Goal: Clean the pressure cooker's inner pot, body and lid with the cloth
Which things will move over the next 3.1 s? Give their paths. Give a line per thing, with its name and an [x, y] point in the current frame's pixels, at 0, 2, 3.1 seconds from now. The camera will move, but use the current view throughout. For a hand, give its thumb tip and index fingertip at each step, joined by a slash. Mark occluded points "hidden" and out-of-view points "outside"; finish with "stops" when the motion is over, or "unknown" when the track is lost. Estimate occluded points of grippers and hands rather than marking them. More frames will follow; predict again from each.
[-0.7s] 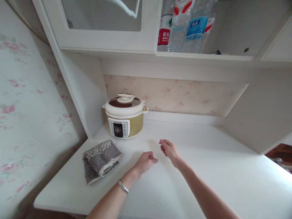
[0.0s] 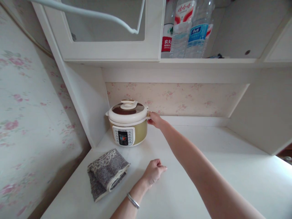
gold and white pressure cooker body: [129, 130] [171, 132] [170, 130]
round pressure cooker lid: [128, 111] [171, 112] [174, 102]
left hand: [166, 168]/[159, 168] [162, 144]/[157, 137] [164, 149]/[158, 138]
right hand: [148, 111]/[147, 113] [169, 102]/[167, 100] [169, 94]/[171, 95]

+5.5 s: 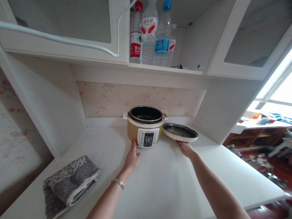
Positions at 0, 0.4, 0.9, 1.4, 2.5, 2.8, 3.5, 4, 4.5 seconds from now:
gold inner pot with black interior: [146, 114] [146, 114] [146, 114] [147, 114] [111, 108] [99, 120] [103, 139] stops
gray patterned cloth: [71, 185] [71, 185] [71, 185] [71, 185] [71, 185] [71, 185] [71, 185] [69, 181] [77, 199]
left hand: [139, 153]/[134, 140] [138, 152]/[134, 140] [129, 126]/[130, 125] [138, 115]/[133, 115] [90, 108]/[85, 111] [76, 124]/[71, 126] [86, 140]/[83, 142] stops

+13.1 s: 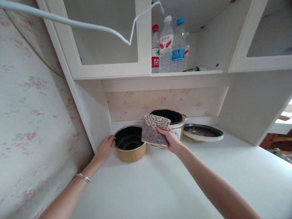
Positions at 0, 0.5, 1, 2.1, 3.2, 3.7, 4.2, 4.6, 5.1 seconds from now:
gold inner pot with black interior: [130, 144] [131, 143] [129, 140] [128, 139] [129, 138] [130, 138] [130, 139] [128, 137] [136, 136]
gray patterned cloth: [156, 131] [150, 144] [146, 144] [145, 145] [143, 147] [145, 144] [148, 143] [132, 155] [144, 158]
left hand: [115, 141]/[116, 138] [117, 148]/[119, 144] [122, 146]/[124, 141] [129, 147]/[131, 142] [129, 145]/[130, 144] [121, 142]/[122, 142] [119, 143]/[122, 139] [122, 143]/[123, 142] [128, 142]/[127, 140]
right hand: [158, 129]/[157, 126] [149, 149]/[152, 140] [145, 148]/[149, 139] [144, 149]/[148, 140] [142, 152]/[146, 142] [144, 149]/[148, 140] [147, 146]/[150, 137] [133, 167]/[132, 151] [147, 154]/[146, 147]

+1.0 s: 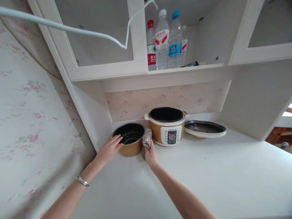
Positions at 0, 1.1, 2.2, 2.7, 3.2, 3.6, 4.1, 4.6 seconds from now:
gold inner pot with black interior: [129, 139] [128, 138] [129, 137] [131, 137] [130, 138] [129, 135] [136, 135] [136, 135]
gray patterned cloth: [146, 142] [145, 143] [143, 146] [146, 142] [148, 141] [132, 154] [144, 157] [165, 133]
left hand: [122, 145]/[124, 140] [129, 146]/[131, 141] [129, 144]/[130, 143] [121, 141]/[122, 141] [120, 142]/[122, 139] [122, 142]/[123, 141] [127, 141]/[127, 139] [163, 128]/[160, 123]
right hand: [146, 146]/[149, 137] [144, 147]/[148, 138] [142, 151]/[146, 141] [145, 147]/[148, 138] [148, 145]/[150, 136] [134, 165]/[133, 150] [147, 153]/[146, 145] [183, 139]/[170, 142]

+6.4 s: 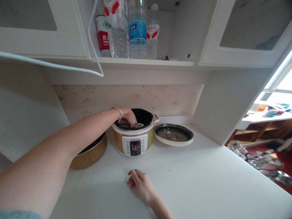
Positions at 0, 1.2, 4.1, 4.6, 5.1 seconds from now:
gray patterned cloth: [132, 125] [132, 121] [133, 118] [179, 143] [179, 190]
left hand: [135, 125]/[138, 124] [131, 124]/[130, 125] [131, 114]/[131, 114] [163, 150]/[169, 145] [168, 182]/[168, 182]
right hand: [133, 170]/[128, 177] [130, 175]/[126, 179] [131, 180]/[127, 182] [128, 191]/[123, 192] [124, 203]/[122, 192]

